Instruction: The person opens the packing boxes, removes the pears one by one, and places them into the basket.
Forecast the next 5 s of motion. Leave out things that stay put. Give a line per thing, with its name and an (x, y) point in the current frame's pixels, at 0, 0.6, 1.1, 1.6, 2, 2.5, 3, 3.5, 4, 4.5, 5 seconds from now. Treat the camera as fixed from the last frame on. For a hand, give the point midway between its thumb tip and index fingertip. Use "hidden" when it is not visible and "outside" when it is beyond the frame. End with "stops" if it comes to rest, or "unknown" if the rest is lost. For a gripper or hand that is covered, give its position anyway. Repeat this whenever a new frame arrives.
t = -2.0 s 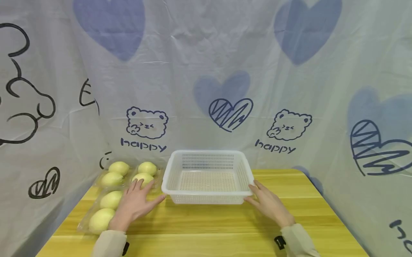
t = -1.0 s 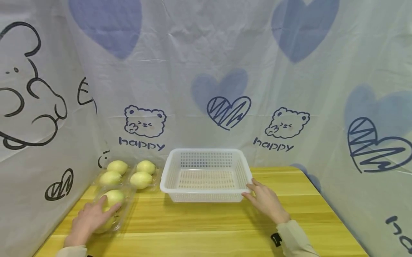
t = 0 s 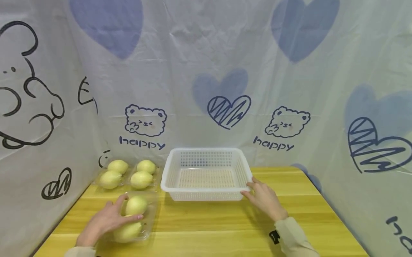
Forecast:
clear plastic clamshell box: (134, 216) (165, 223) (196, 225) (209, 223) stops
yellow pear: (128, 230) (161, 235) (195, 234) (209, 233) (206, 236) stops
yellow pear: (136, 206) (167, 211) (195, 211) (207, 210) stops
left hand: (137, 202) (167, 208) (193, 207) (199, 206) (194, 218) (194, 227) (193, 229) (194, 231) (194, 232) (194, 218) (194, 206)
right hand: (240, 185) (225, 193) (209, 213) (204, 226) (199, 226) stops

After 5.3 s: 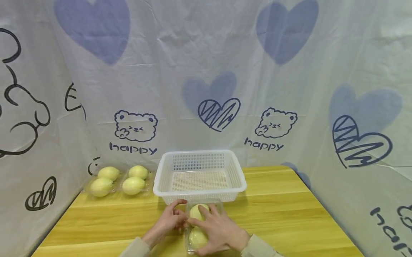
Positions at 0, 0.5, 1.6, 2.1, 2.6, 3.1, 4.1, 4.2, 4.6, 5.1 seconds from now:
clear plastic clamshell box: (203, 227) (204, 227) (202, 228) (203, 227) (207, 228) (214, 229) (216, 226) stops
left hand: (188, 204) (189, 202) (190, 201) (188, 202) (188, 203) (188, 203) (186, 206) (187, 205) (187, 206) (203, 223)
right hand: (189, 230) (189, 230) (189, 230) (200, 222) (223, 201) (241, 193) (251, 206) (251, 205) (245, 193) (233, 186)

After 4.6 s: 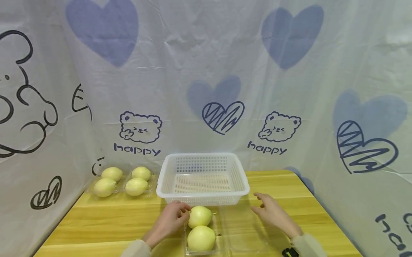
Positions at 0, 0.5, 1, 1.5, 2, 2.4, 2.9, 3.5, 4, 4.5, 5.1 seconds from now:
yellow pear: (202, 238) (202, 238) (205, 240) (207, 239) (208, 238) (208, 230) (202, 219) (193, 210) (191, 203) (183, 189) (176, 179)
left hand: (190, 208) (205, 225) (210, 233) (215, 233) (216, 232) (215, 227) (209, 208) (196, 195) (193, 189) (185, 177) (178, 165)
right hand: (248, 196) (235, 189) (232, 190) stops

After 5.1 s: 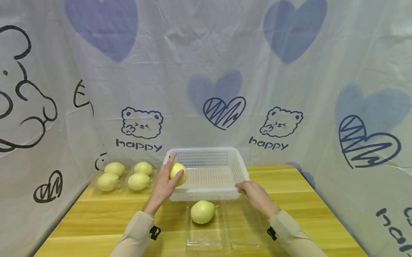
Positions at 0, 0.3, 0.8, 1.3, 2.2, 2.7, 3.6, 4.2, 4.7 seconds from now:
yellow pear: (177, 174) (177, 174) (179, 174) (183, 181) hidden hidden (179, 188) stops
left hand: (179, 160) (182, 165) (188, 170) (189, 182) (184, 182) (184, 182) (180, 177) (167, 175) (164, 174)
right hand: (234, 186) (233, 186) (233, 187) (233, 186) (233, 186) (233, 186) (233, 185) (220, 196) (209, 203)

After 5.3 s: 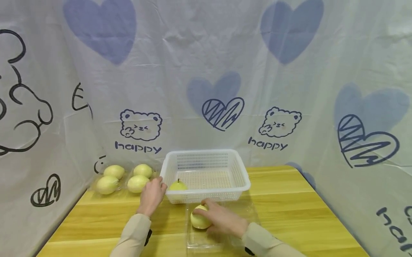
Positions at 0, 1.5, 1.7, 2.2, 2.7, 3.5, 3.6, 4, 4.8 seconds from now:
yellow pear: (201, 217) (200, 217) (200, 218) (203, 216) (209, 212) (205, 184) (204, 182) (201, 179) (200, 183)
right hand: (199, 216) (193, 214) (193, 218) (197, 216) (202, 210) (198, 182) (197, 179) (193, 175) (193, 180)

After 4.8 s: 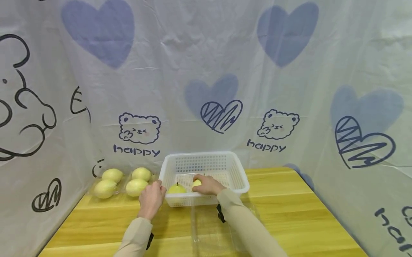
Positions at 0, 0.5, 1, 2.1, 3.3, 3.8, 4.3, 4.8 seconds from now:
right hand: (192, 183) (191, 185) (191, 183) (190, 179) (211, 190) (222, 211) (220, 213) (227, 220)

